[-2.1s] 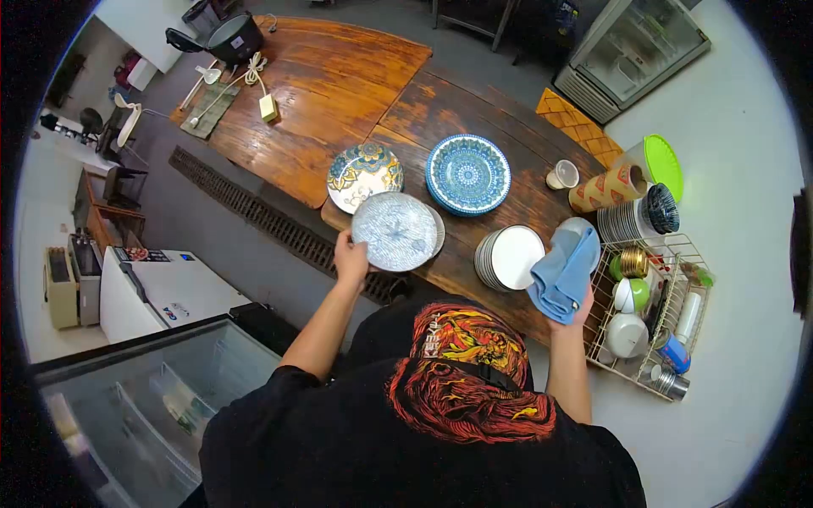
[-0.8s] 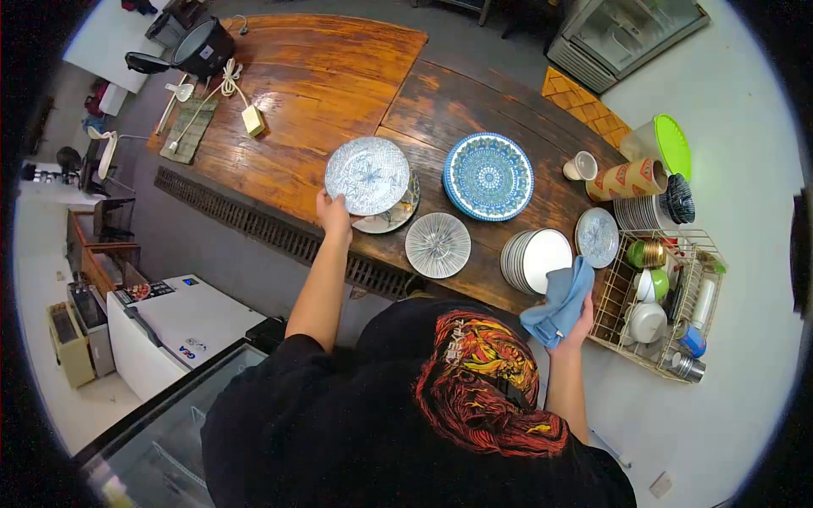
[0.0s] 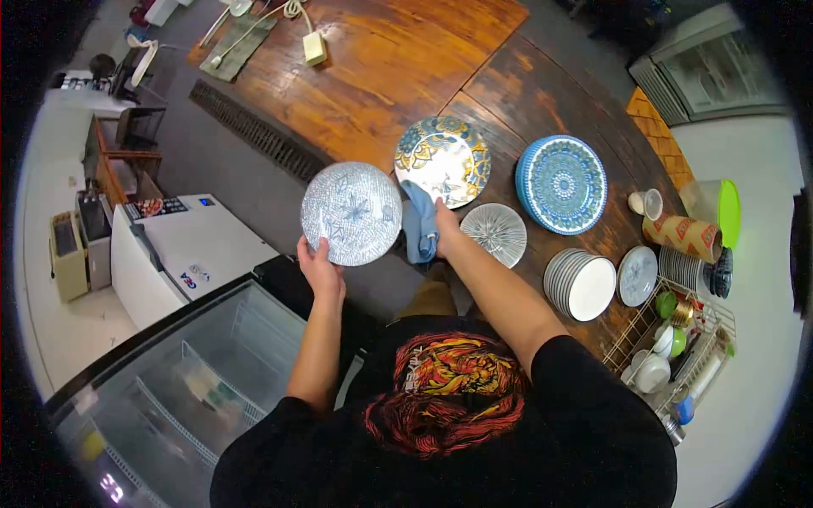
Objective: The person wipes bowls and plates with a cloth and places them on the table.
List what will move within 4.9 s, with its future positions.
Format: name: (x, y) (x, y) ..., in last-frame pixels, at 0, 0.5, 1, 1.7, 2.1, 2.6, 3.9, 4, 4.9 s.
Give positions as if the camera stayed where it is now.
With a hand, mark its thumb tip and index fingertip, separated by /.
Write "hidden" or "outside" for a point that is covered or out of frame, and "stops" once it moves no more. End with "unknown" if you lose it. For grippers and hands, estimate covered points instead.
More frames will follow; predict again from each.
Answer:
pale blue crackle-pattern plate: (352, 213) (365, 232) (408, 202) (458, 150) (463, 149) stops
yellow and blue floral plate: (443, 161) (450, 148) (507, 98) (520, 92) stops
blue cloth: (418, 222) (431, 200) (473, 131) (505, 207) (556, 297) (597, 331) (646, 335) (647, 337) (658, 353)
left hand: (321, 240)/(311, 230) (338, 257)/(327, 247) (375, 220)/(366, 207) (428, 161)/(422, 149) (436, 162)/(428, 146) (453, 150)/(449, 128) (654, 332)/(659, 311) (649, 328)/(654, 307) (672, 351)/(675, 335)
right hand: (437, 200)/(419, 210) (445, 183)/(431, 184) (487, 126)/(478, 121) (537, 183)/(514, 187) (587, 284)/(565, 275) (609, 337)/(608, 321) (661, 337)/(661, 321) (668, 342)/(675, 326) (663, 360)/(663, 332)

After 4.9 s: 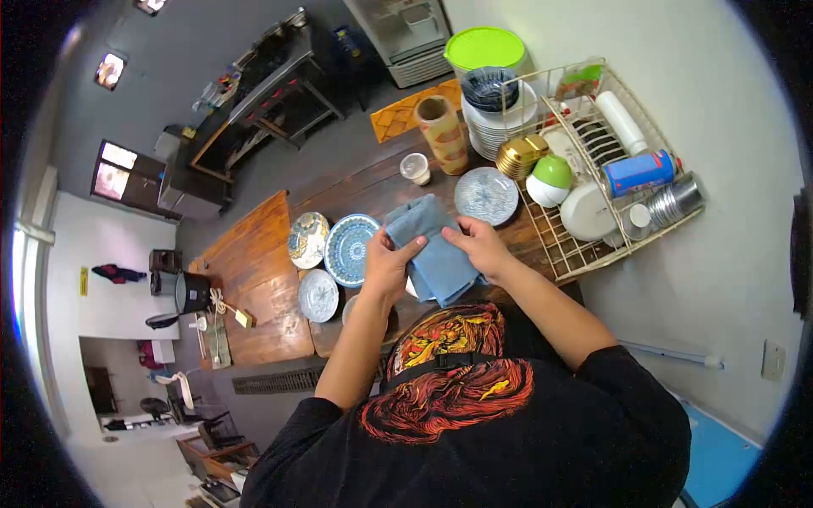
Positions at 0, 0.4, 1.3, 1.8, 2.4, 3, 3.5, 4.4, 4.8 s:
blue cloth: (432, 249) (505, 261) (527, 266) (532, 272) (526, 275) (424, 254) (362, 274) (338, 299) (356, 249)
pale blue crackle-pattern plate: (486, 197) (486, 197) (484, 198) (483, 197) (471, 200) (428, 245) (381, 272) (370, 272) (377, 278)
left hand: (417, 238)/(413, 226) (473, 228)/(479, 220) (474, 225)/(471, 227) (468, 218)/(469, 221) (462, 215)/(465, 213) (416, 283)/(416, 263) (381, 310)/(370, 284) (373, 322)/(368, 297) (378, 324)/(375, 298)
right hand: (441, 244)/(441, 226) (503, 265)/(503, 245) (556, 296)/(531, 259) (556, 299)/(532, 273) (546, 278)/(541, 255) (414, 248)/(414, 211) (394, 291)/(365, 259) (364, 298)/(342, 286) (383, 258)/(372, 243)

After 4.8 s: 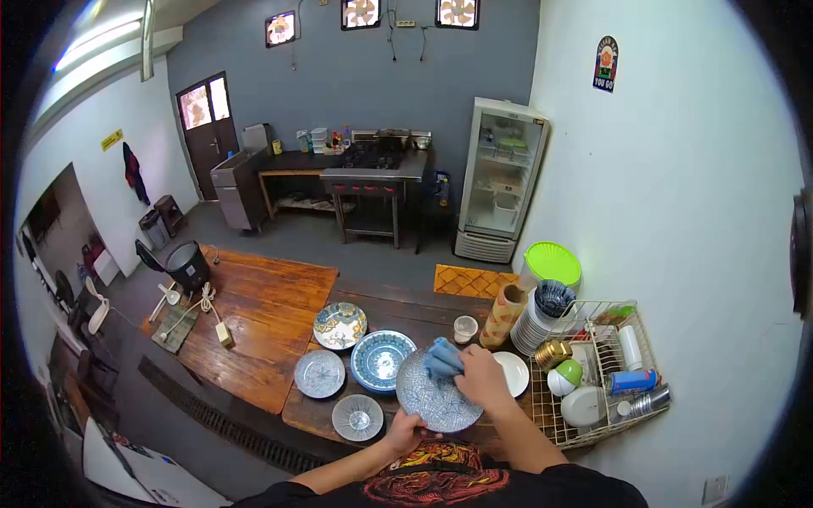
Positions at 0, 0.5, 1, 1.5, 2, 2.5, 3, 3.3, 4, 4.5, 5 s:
blue cloth: (443, 359) (443, 392) (424, 403) (440, 368) (465, 375) (476, 405) (486, 405) (497, 388) (501, 390) (419, 412) (351, 400)
pale blue crackle-pattern plate: (440, 389) (441, 390) (440, 390) (449, 403) (448, 401) (472, 400) (513, 402) (512, 406) (494, 409) (422, 396) (373, 405)
left hand: (422, 422)/(429, 402) (423, 422)/(428, 399) (424, 425)/(428, 400) (432, 432)/(434, 401) (433, 433)/(432, 402) (461, 430)/(458, 400) (509, 424)/(508, 406) (507, 431)/(504, 410) (477, 433)/(474, 409) (411, 429)/(406, 402) (367, 431)/(361, 406)
right hand: (462, 376)/(459, 362) (461, 402)/(458, 389) (440, 416)/(439, 404) (446, 388)/(454, 377) (477, 392)/(481, 380) (487, 414)/(488, 403) (501, 416)/(497, 406) (505, 405)/(510, 398) (513, 405)/(512, 396) (431, 424)/(434, 412) (359, 416)/(361, 404)

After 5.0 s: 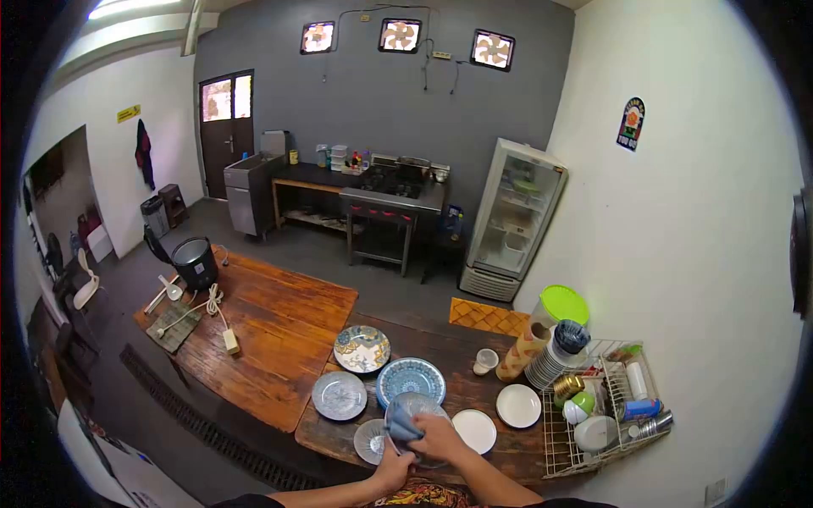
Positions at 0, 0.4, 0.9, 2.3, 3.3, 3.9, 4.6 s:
blue cloth: (401, 424) (429, 415) (410, 439) (450, 449) (482, 404) (458, 435) (452, 445)
pale blue crackle-pattern plate: (419, 429) (412, 426) (408, 423) (446, 431) (458, 430) (442, 431) (442, 428)
left hand: (413, 455)/(405, 430) (403, 457)/(396, 435) (404, 454)/(397, 435) (443, 465)/(431, 438) (447, 463)/(442, 437) (434, 462)/(426, 436) (441, 457)/(435, 437)
right hand: (411, 440)/(410, 429) (438, 436)/(445, 427) (420, 455)/(417, 443) (469, 459)/(462, 447) (498, 419)/(502, 412) (486, 447)/(471, 437) (477, 441)/(463, 430)

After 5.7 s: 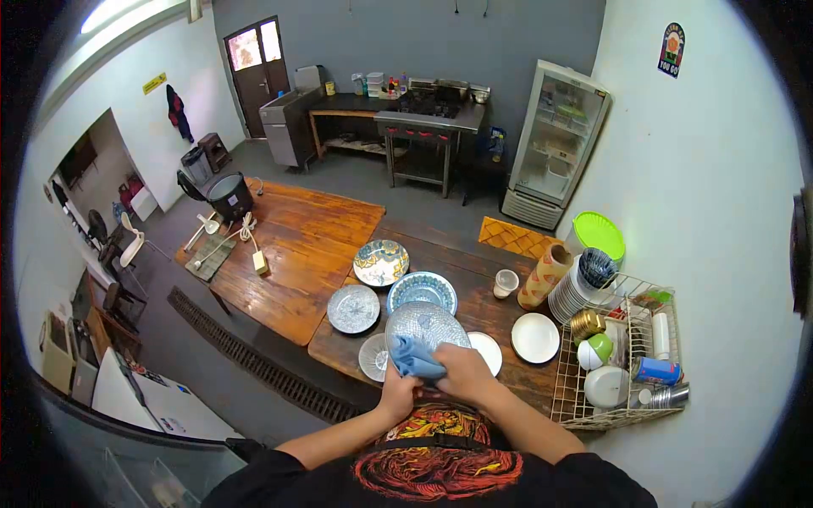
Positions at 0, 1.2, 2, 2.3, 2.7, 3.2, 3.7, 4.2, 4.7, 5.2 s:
blue cloth: (415, 358) (411, 353) (447, 341) (460, 333) (456, 335) (451, 338) (451, 332) (447, 328) (429, 340) (431, 321)
pale blue crackle-pattern plate: (427, 342) (433, 341) (456, 322) (471, 317) (466, 319) (462, 323) (462, 318) (458, 309) (434, 325) (431, 345)
left hand: (417, 380)/(415, 353) (420, 380)/(420, 353) (428, 363)/(433, 330) (351, 369)/(401, 325) (348, 505)/(462, 482) (423, 498)/(522, 468) (423, 448)/(511, 409) (393, 314)/(416, 312) (395, 323)/(421, 319) (395, 338)/(417, 329)
right hand: (439, 376)/(433, 360) (430, 380)/(420, 354) (468, 346)/(458, 346) (482, 341)/(473, 341) (480, 342)/(472, 343) (476, 342)/(469, 343) (476, 338)/(468, 339) (480, 330)/(470, 332) (446, 342)/(470, 302) (450, 347)/(436, 325)

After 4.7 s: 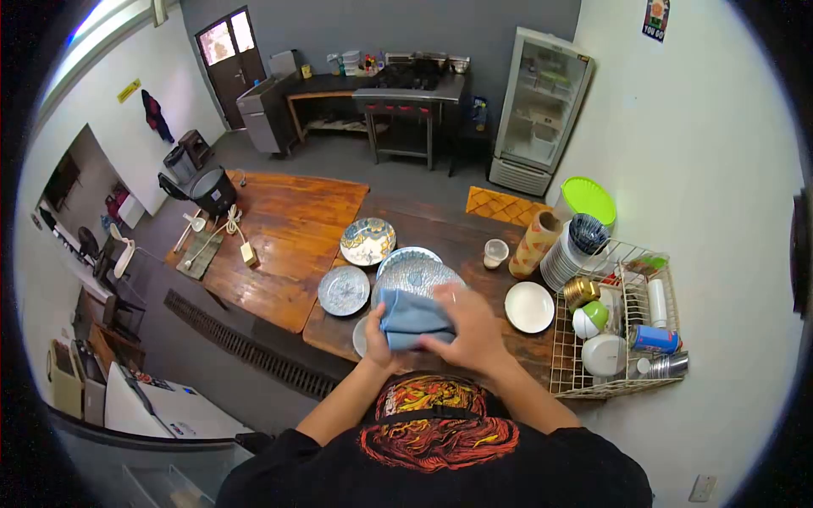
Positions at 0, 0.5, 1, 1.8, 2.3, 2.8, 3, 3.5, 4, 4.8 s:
blue cloth: (414, 320) (418, 299) (394, 341) (349, 330) (409, 298) (430, 266) (417, 279) (455, 259) (478, 267) (466, 254)
pale blue crackle-pattern plate: (420, 302) (419, 323) (383, 312) (323, 300) (333, 293) (396, 313) (418, 351) (403, 310) (412, 285) (408, 265)
left hand: (381, 304)/(407, 298) (382, 319)/(404, 308) (345, 319)/(369, 306) (282, 310)/(302, 288) (286, 309)/(307, 279) (346, 338)/(375, 296) (357, 351)/(392, 313) (352, 339)/(363, 293) (366, 334)/(363, 287) (373, 303)/(367, 267)
right hand: (432, 321)/(453, 278) (439, 325)/(423, 303) (419, 344)/(402, 331) (378, 342)/(351, 335) (399, 319)/(407, 293) (451, 273)/(431, 249) (451, 278)/(430, 266) (470, 283)/(449, 260) (464, 304)/(476, 282) (456, 290)/(466, 272)

